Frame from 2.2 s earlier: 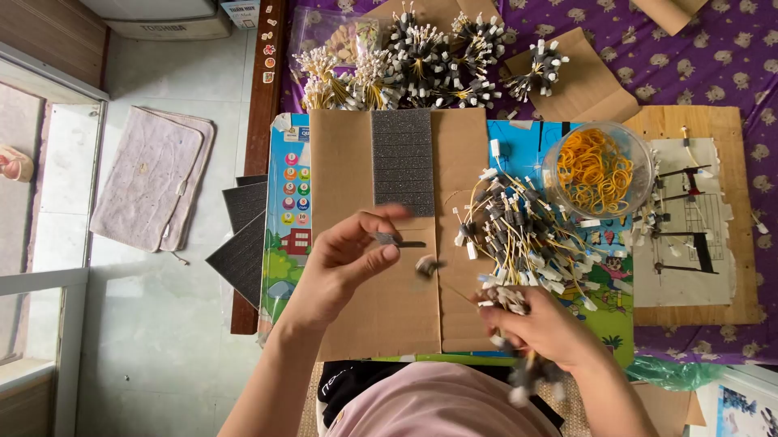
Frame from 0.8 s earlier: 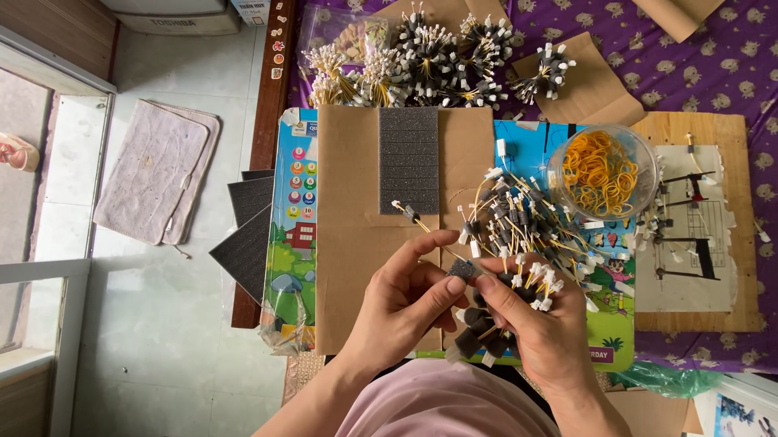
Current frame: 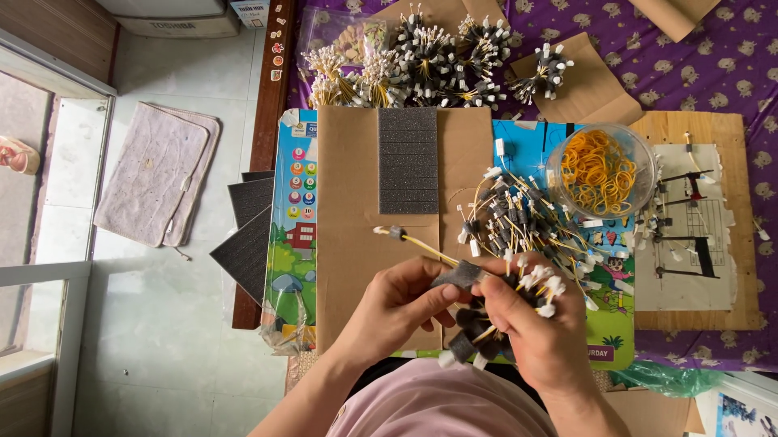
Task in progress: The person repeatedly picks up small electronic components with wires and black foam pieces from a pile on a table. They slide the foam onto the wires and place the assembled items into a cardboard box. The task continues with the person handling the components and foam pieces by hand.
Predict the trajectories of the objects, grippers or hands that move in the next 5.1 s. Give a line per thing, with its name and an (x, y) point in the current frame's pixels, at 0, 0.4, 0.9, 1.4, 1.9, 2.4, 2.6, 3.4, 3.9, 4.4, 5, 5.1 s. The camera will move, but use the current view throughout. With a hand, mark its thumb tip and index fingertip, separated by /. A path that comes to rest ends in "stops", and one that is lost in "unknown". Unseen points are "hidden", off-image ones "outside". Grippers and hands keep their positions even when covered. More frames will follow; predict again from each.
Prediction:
bundle of foam-wrapped wires: (504, 316) (504, 331) (517, 299) (507, 312) (502, 323) (506, 324) (561, 310) (493, 302) (417, 283) (405, 277) (461, 275) (464, 284)
yellow wire with white connectors: (432, 251) (411, 319) (449, 230) (419, 256) (403, 283) (483, 291) hidden hidden hidden hidden hidden hidden
yellow wire with white connectors: hidden hidden hidden hidden hidden (438, 279) (448, 287) (429, 282) (382, 305) (385, 320) (396, 228) (395, 231)
dark foam strip: (458, 277) (447, 284) (483, 262) (467, 270) (459, 280) hidden hidden hidden hidden hidden hidden hidden
dark foam strip: hidden hidden hidden hidden hidden hidden hidden hidden hidden (415, 206) (407, 250) (417, 264)
left hand: (455, 292)/(458, 289) (430, 269)/(451, 239) (466, 300)/(479, 290) (466, 302)/(470, 243) (463, 296)/(468, 275) (481, 317)/(461, 352) (437, 276)/(438, 279) (407, 226)/(398, 210) (429, 206)/(430, 194) (413, 216)/(406, 203) (420, 226)/(412, 159) (426, 245)/(421, 189)
right hand: (493, 289)/(509, 271) (487, 311)/(491, 286) (509, 260)/(516, 259) (489, 286)/(490, 283) (484, 276)/(492, 277) (518, 260)/(481, 241) (576, 260)/(551, 237) (451, 286)/(451, 273) (403, 290)/(402, 269) (397, 289)/(400, 259) (441, 238)/(439, 242) (454, 234)/(449, 250)

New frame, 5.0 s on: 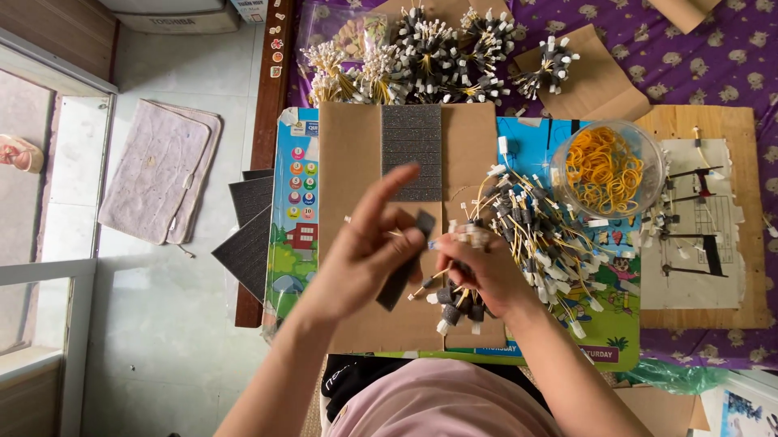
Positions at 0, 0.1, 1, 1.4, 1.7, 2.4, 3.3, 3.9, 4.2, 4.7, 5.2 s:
bundle of foam-wrapped wires: (462, 282) (464, 291) (471, 298) (474, 297) (475, 320) (491, 292) (483, 302) (491, 307) (520, 307) (517, 311) (408, 265)
yellow wire with white connectors: (395, 233) (395, 237) (397, 231) (396, 218) (379, 308) (414, 229) (387, 267) (459, 282) hidden hidden hidden
yellow wire with white connectors: hidden hidden hidden hidden hidden hidden hidden hidden (459, 270) (461, 283) (384, 267)
dark foam strip: (405, 261) (415, 275) (432, 261) (436, 258) (424, 269) (455, 253) (439, 267) hidden hidden hidden hidden
left hand: (418, 237)/(410, 167) (424, 256)/(420, 197) (436, 261)/(417, 209) (434, 280)/(427, 267) (416, 250)/(420, 229) (449, 292)/(455, 282) (450, 288)/(453, 244) (462, 315)/(430, 337) (454, 279)/(443, 307) (439, 291)/(436, 291) (405, 210)/(384, 194)
right hand: (441, 244)/(440, 248) (454, 240)/(450, 257) (449, 261)/(450, 254) (465, 253)/(457, 245) (452, 284)/(444, 289) (476, 243)/(486, 256) (458, 264)/(454, 265) (486, 253)/(467, 231) (517, 261)/(507, 243) (480, 293)/(488, 280) (400, 262)/(398, 254)

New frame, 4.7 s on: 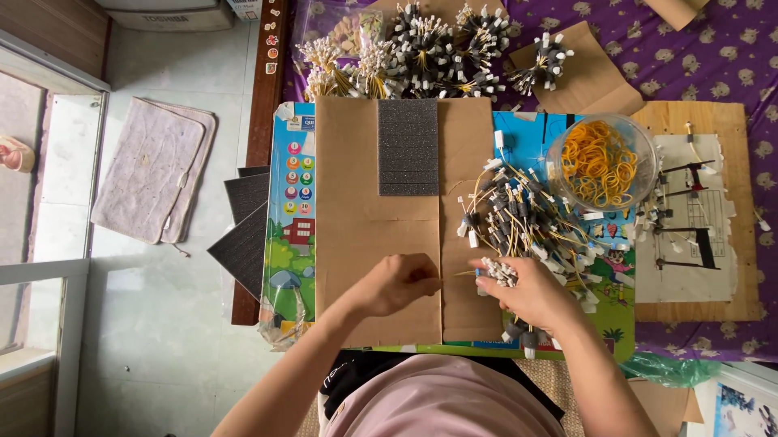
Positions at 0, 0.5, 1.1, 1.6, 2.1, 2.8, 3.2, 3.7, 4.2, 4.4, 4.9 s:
bundle of foam-wrapped wires: (513, 301) (405, 258) (399, 254) (396, 260) (435, 257) (465, 282) (466, 279) (465, 282) (476, 310) (475, 304) (483, 284)
yellow wire with white connectors: (457, 274) (381, 260) (365, 264) hidden hidden (374, 210) (389, 213) (388, 210) (374, 310) (377, 302) (392, 227)
dark foam strip: hidden hidden hidden (410, 179) (373, 228) (399, 270) (414, 254) (416, 253) (417, 261) (416, 257) (447, 243)
left hand: (436, 283)/(433, 283) (401, 203)/(380, 188) (388, 177)/(379, 162) (437, 172)/(434, 164) (388, 199)/(384, 136) (414, 247)/(414, 194) (420, 245)/(415, 195) (429, 250)/(401, 246) (399, 237)/(416, 226) (405, 239)/(416, 212) (430, 271)/(443, 259)
right hand: (476, 284)/(484, 272) (397, 254)/(395, 247) (397, 262)/(391, 252) (397, 264)/(401, 258) (404, 237)/(403, 237) (438, 250)/(435, 237) (442, 251)/(444, 238) (445, 259)/(447, 251) (453, 277)/(443, 274) (442, 275)/(437, 276) (473, 243)/(468, 247)

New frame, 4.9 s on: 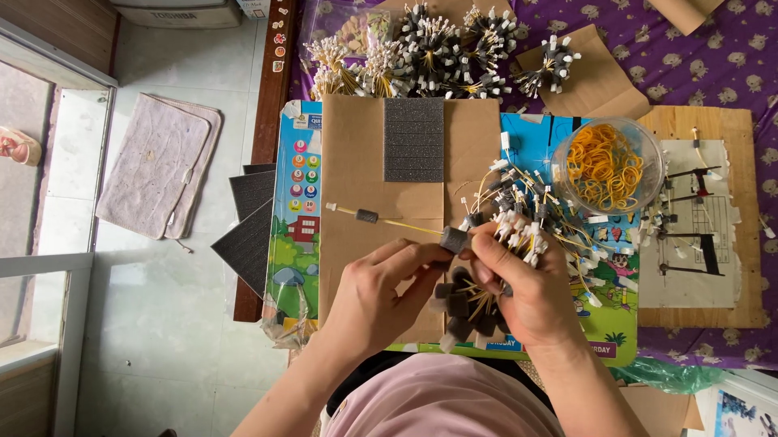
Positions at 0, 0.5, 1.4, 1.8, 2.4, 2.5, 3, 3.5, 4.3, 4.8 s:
bundle of foam-wrapped wires: (489, 282) (487, 287) (484, 299) (583, 313) (500, 314) (493, 299) (437, 249) (445, 256) (478, 266) (476, 268)
yellow wire with white connectors: (399, 223) (383, 240) (449, 269) hidden hidden hidden hidden hidden hidden hidden
yellow wire with white connectors: hidden hidden hidden (472, 244) (470, 259) (464, 257) (428, 190) (446, 193) (424, 192) (419, 194)
dark foam strip: hidden hidden hidden hidden hidden hidden (423, 172) (406, 78) (443, 220) (441, 224)
left hand: (436, 268)/(450, 256) (445, 276)/(442, 220) (460, 320)/(424, 338) (469, 250)/(469, 241) (474, 265)/(467, 269) (461, 261)/(459, 267) (411, 181)/(403, 168) (398, 82)/(398, 62) (438, 223)/(436, 174) (439, 224)/(431, 176)
right hand: (480, 241)/(475, 245) (465, 258)/(462, 255) (474, 246)/(448, 229) (591, 257)/(581, 263) (484, 282)/(480, 277) (467, 287)/(469, 274) (421, 216)/(419, 213) (427, 222)/(423, 216) (455, 236)/(456, 229) (453, 240)/(454, 235)

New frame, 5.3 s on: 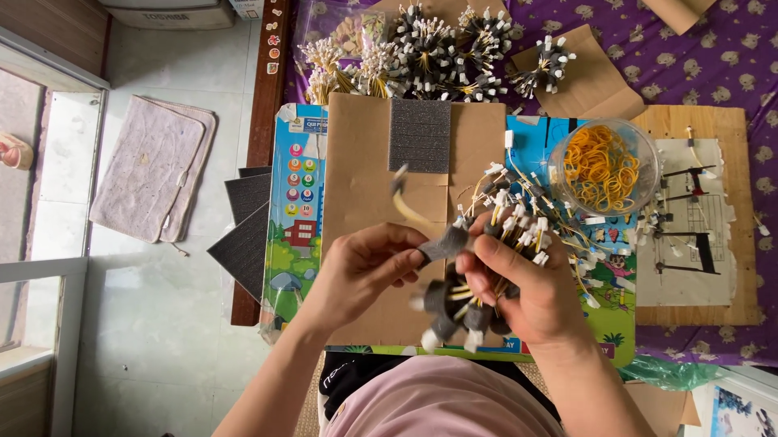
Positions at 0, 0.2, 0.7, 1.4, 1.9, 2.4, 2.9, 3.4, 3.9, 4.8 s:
bundle of foam-wrapped wires: (486, 279) (479, 311) (498, 313) (518, 280) (507, 297) (507, 298) (497, 300) (490, 308) (472, 323) (446, 311)
yellow wire with white connectors: (411, 216) (390, 266) (401, 297) (418, 229) (395, 264) (389, 277) (392, 271) (472, 289) hidden hidden
dark foam strip: (444, 245) (438, 256) (455, 264) (471, 256) (462, 256) (456, 275) (459, 325) hidden hidden hidden
left hand: (419, 256)/(421, 249) (424, 232)/(424, 220) (441, 270)/(434, 221) (458, 298)/(469, 296) (463, 287)/(471, 264) (459, 301)/(469, 250) (460, 315)/(453, 303) (467, 312)/(421, 335) (442, 266)/(443, 280) (396, 272)/(398, 270)
right hand: (481, 243)/(472, 237) (472, 273)/(458, 270) (479, 278)/(471, 280) (498, 248)/(494, 252) (490, 275)/(487, 270) (482, 275)/(481, 271) (484, 260)/(469, 255) (476, 262)/(455, 245) (450, 294)/(438, 277) (422, 256)/(400, 258)

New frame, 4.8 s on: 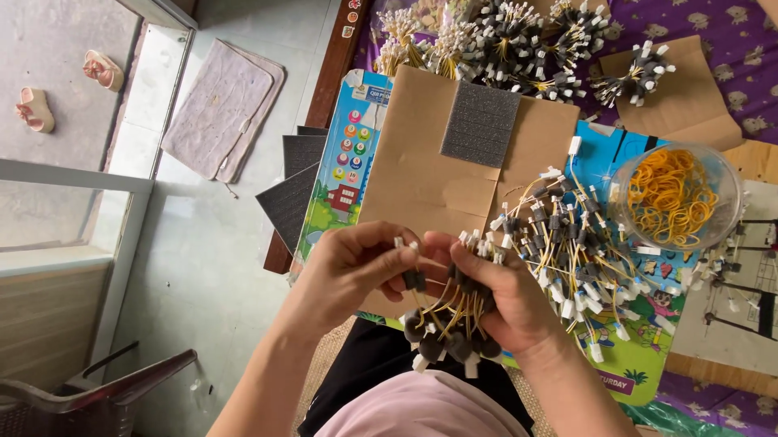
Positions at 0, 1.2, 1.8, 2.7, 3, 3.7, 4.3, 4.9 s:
bundle of foam-wrapped wires: (459, 303) (441, 308) (502, 294) (450, 255) (459, 257) (548, 188) (513, 297) (495, 318)
yellow wire with white connectors: hidden hidden hidden hidden hidden hidden (477, 252) (447, 238)
dark foam strip: hidden hidden hidden (507, 145) (564, 65) (392, 179) (402, 283) (454, 264)
left hand: (419, 255)/(422, 253) (438, 335)/(403, 319) (461, 236)/(458, 218) (517, 115)/(527, 118) (519, 55)/(542, 32) (408, 155)/(414, 91) (439, 274)/(459, 245) (448, 269)/(439, 239)
right hand: (448, 246)/(426, 243) (480, 248)/(470, 248) (513, 241)/(507, 239) (438, 247)/(432, 232) (442, 233)/(446, 214) (533, 172)/(549, 179) (502, 240)/(501, 256) (475, 285)/(480, 273)

